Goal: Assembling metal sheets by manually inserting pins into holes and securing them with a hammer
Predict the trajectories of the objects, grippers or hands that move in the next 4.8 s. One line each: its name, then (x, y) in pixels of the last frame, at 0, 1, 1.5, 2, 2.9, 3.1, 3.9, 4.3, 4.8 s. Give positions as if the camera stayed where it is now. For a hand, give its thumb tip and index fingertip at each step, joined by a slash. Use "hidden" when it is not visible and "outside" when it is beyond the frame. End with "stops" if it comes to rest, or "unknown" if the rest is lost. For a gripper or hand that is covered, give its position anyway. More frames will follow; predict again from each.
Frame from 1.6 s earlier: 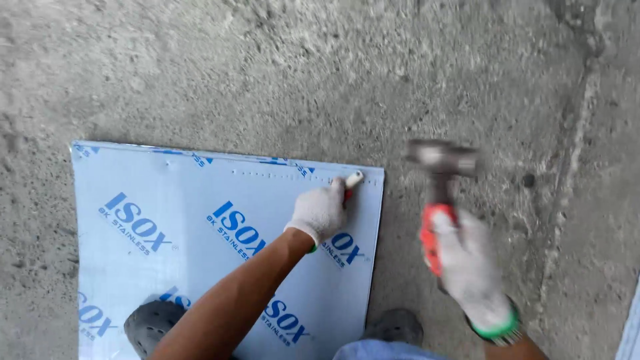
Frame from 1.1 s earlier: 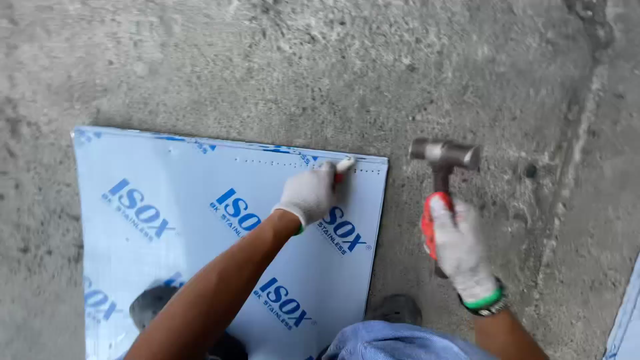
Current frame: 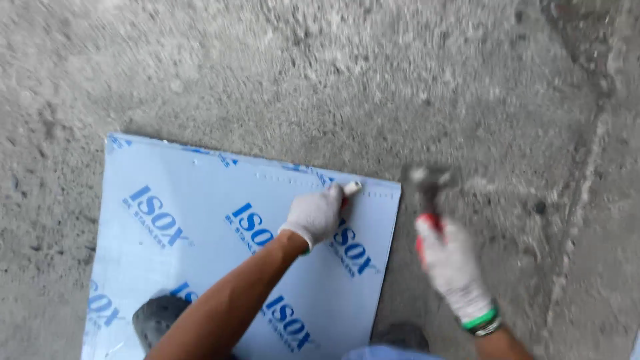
metal hammer: (431, 203) (403, 202) (402, 213) (380, 213) (551, 242) (382, 211) (555, 270) (414, 187) (394, 193)
white tube pin holder: (348, 191) (345, 190) (346, 193) (338, 189) (335, 185) (337, 199) (336, 197) (330, 189) (331, 180)
left hand: (333, 202)/(331, 197) (332, 199)/(329, 195) (332, 203)/(328, 195) (327, 194)/(322, 186) (322, 197)/(319, 191) (325, 203)/(324, 186) (327, 209)/(318, 207) stops
right hand: (421, 229)/(418, 243) (399, 225)/(399, 239) (392, 234)/(391, 246) (382, 231)/(382, 244) (479, 232)/(468, 229) (383, 226)/(383, 237) (538, 285)/(535, 284) (410, 216)/(409, 238) (390, 222)/(390, 239)

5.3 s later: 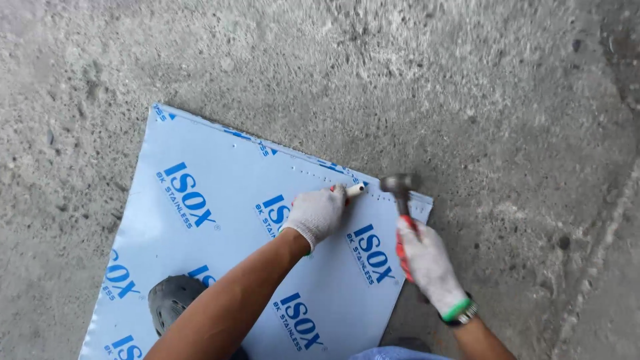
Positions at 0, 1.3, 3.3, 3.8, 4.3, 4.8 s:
metal hammer: (404, 207) (611, 272) (384, 208) (399, 198) (390, 201) (364, 212)
white tube pin holder: (351, 191) (346, 189) (331, 180) (330, 181) stops
left hand: (334, 197)/(332, 188) (332, 196)/(327, 194) (320, 193)/(315, 191) (316, 189)/(311, 191) (316, 189)/(308, 192) (313, 186)/(308, 184)
right hand: (396, 218)/(399, 241) (475, 226)/(474, 207) (380, 233)/(381, 240) (383, 224)/(390, 233) (385, 224)/(387, 231) (357, 234)/(360, 234)

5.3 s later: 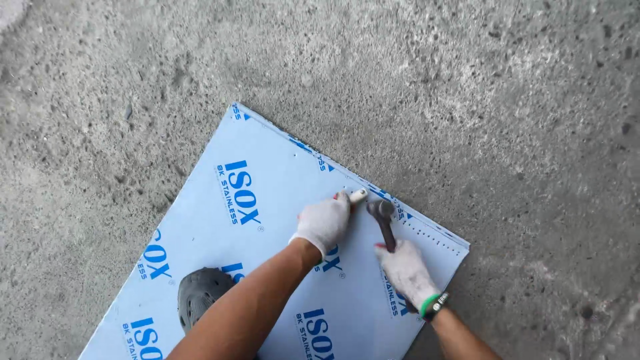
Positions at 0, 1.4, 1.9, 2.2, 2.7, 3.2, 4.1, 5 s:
metal hammer: (387, 232) (583, 312) (470, 192) (447, 205) (412, 223) (536, 287) (384, 232) (397, 161)
white tube pin holder: (355, 197) (352, 196) (344, 237) (343, 194) (351, 186) (354, 198) (352, 205) (286, 166)
left hand: (340, 205)/(339, 194) (334, 205)/(332, 196) (336, 250)/(324, 251) (342, 208)/(336, 200) (346, 199)/(344, 196) (346, 211)/(341, 204) (337, 205)/(333, 202) (293, 190)/(289, 182)
right hand: (388, 238)/(390, 236) (434, 239)/(439, 252) (459, 234)/(461, 214) unknown

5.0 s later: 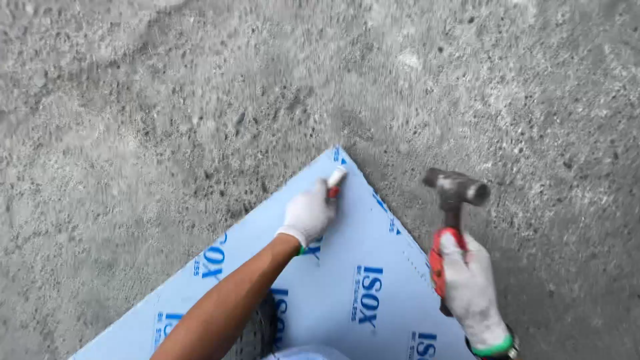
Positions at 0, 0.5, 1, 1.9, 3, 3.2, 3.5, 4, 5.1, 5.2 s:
metal hammer: (453, 216) (559, 279) (478, 191) outside outside (455, 271) outside outside (485, 348) outside
white tube pin holder: (335, 180) (341, 166) (366, 212) (391, 248) (393, 244) (392, 238) (388, 252) (383, 252) (403, 192) (426, 202)
left hand: (335, 204)/(331, 194) (330, 180)/(320, 171) (353, 222)/(352, 213) (379, 252)/(373, 248) (378, 248)/(377, 233) (379, 246)/(375, 240) (370, 264)/(364, 261) (366, 258)/(357, 257) (398, 215)/(392, 197) (412, 218)/(415, 206)
right hand: (438, 240)/(433, 249) (461, 246)/(460, 261) (457, 218)/(446, 223) outside outside/(512, 331) (446, 284)/(436, 302) outside/(513, 352) (475, 359)/outside outside (463, 342)/(480, 332)

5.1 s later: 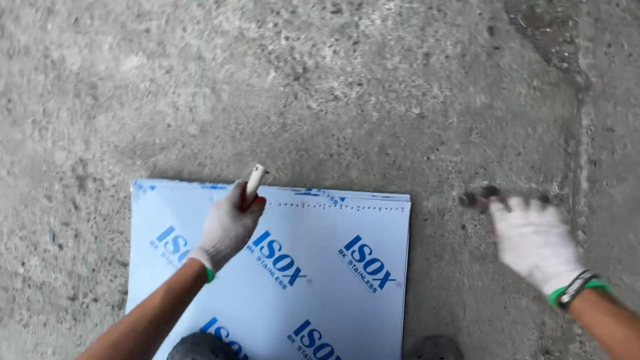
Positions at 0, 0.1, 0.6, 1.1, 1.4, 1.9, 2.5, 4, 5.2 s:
metal hammer: (488, 202) (537, 239) stops
white tube pin holder: (253, 184) (265, 178) (351, 207) (358, 195) (363, 214) (360, 229) (363, 205) (358, 236) (355, 218)
stack of blue ISOX metal sheets: (266, 290) (266, 290) (276, 273) (269, 268) (278, 260) (272, 264) (288, 252) (273, 270) (239, 301)
second stack of blue ISOX metal sheets: hidden hidden (391, 175) (391, 175) (391, 175) (391, 175) (391, 175) (391, 175) (277, 184)
left hand: (264, 205)/(256, 193) (261, 202)/(261, 188) (332, 226)/(341, 218) (333, 209)/(352, 191) (343, 215)/(351, 216) (336, 235)/(348, 226) (340, 210)/(356, 201) (330, 243)/(350, 218) (343, 234)/(343, 228)
right hand: (507, 227)/(508, 215) (449, 223)/(455, 202) (422, 235)/(395, 226) (385, 224)/(377, 213) (429, 220)/(402, 219) (386, 206)/(386, 188) (418, 217)/(387, 202) (383, 222)/(386, 205) (372, 216)/(376, 201)

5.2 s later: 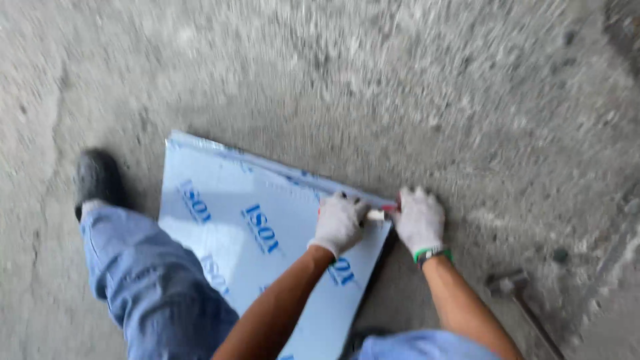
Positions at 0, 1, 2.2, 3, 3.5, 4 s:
white tube pin holder: (372, 215) (371, 195) (385, 145) stops
stack of blue ISOX metal sheets: (262, 255) (258, 277) stops
second stack of blue ISOX metal sheets: (280, 172) (290, 182) (297, 185) (291, 182) (287, 187) (283, 184)
left hand: (359, 226)/(362, 222) (351, 207)/(370, 186) (380, 195)/(379, 190) (345, 174)/(346, 177) (373, 183)/(364, 182) (367, 186)/(362, 189)
right hand: (394, 218)/(404, 205) (381, 235)/(392, 212) (383, 235)/(398, 215) (389, 222)/(383, 226) (379, 216)/(382, 221) (382, 217)/(383, 227)

